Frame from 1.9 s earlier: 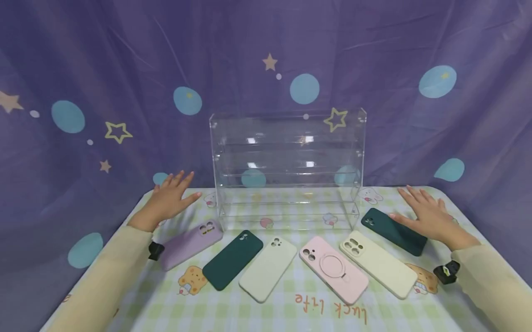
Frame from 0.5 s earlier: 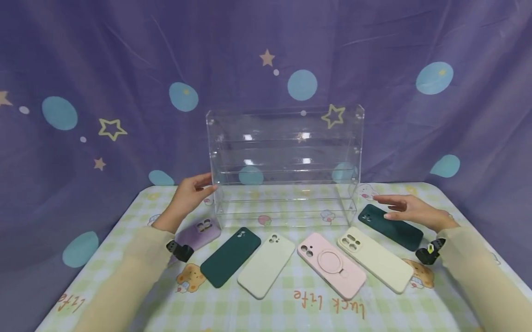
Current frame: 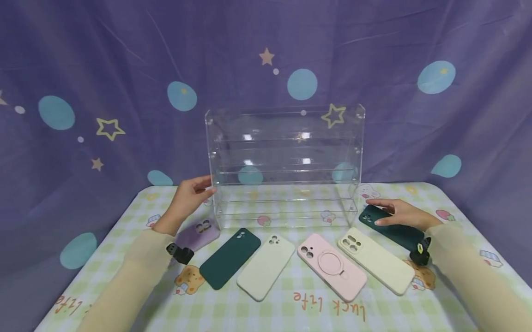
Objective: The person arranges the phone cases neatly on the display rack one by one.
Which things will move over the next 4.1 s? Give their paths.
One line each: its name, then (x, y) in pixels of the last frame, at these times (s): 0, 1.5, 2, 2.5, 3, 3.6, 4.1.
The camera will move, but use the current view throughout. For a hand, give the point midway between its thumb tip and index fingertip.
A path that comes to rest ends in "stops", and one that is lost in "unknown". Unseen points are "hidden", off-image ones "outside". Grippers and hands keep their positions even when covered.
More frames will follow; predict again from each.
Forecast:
dark green phone case: (391, 229) (396, 235) (400, 236) (402, 237) (407, 230) (404, 180) (407, 112)
right hand: (364, 211) (367, 223) (370, 222) (373, 213) (379, 201) (393, 147) (425, 76)

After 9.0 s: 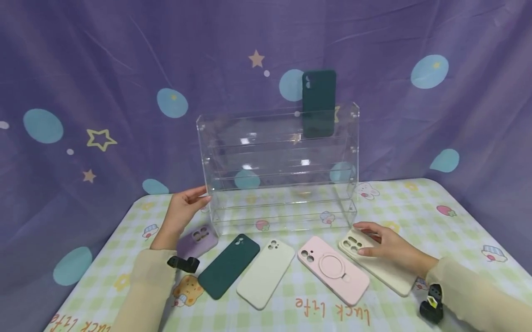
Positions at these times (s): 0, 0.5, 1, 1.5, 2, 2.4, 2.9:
cream phone case with large camera cutouts: (378, 262) (377, 263) (378, 263) (376, 263) (384, 261) (379, 234) (344, 179)
right hand: (349, 237) (347, 243) (348, 243) (348, 237) (357, 226) (355, 200) (334, 144)

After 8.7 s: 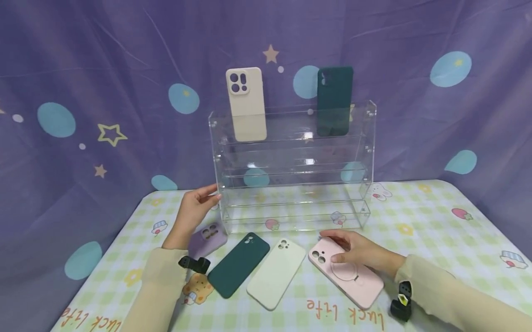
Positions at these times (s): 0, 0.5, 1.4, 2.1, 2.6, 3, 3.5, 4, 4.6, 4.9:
pink phone case with ring stand: (346, 273) (345, 272) (347, 273) (352, 275) (352, 262) (358, 209) (348, 131) (347, 104) (346, 108) (343, 116)
right hand: (319, 245) (319, 253) (318, 250) (323, 235) (330, 225) (341, 169) (351, 90) (361, 66) (359, 70) (351, 79)

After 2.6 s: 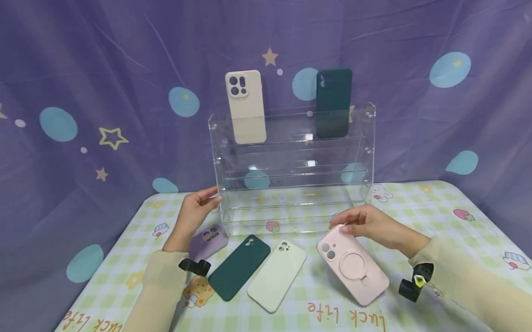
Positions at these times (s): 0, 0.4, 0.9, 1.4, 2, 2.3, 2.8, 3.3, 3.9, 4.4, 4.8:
pink phone case with ring stand: (352, 265) (358, 211) (347, 133) (346, 105) (345, 110) (342, 118) (338, 129) (339, 137) stops
right hand: (330, 227) (340, 171) (350, 92) (359, 68) (357, 72) (350, 81) (344, 96) (348, 105) (348, 107) (349, 107) (352, 111)

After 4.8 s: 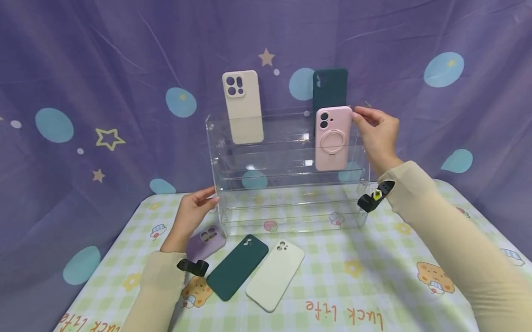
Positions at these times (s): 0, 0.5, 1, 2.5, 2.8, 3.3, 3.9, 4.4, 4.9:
off-white phone case with small camera cutouts: (275, 275) (275, 275) (275, 275) (276, 274) (279, 277) (280, 278) (280, 279) (277, 289) (273, 256)
left hand: (213, 192) (208, 188) (218, 188) (283, 245) (288, 253) (291, 257) (292, 256) (288, 255) (274, 217)
right hand: (348, 111) (364, 155) (365, 187) (360, 202) stops

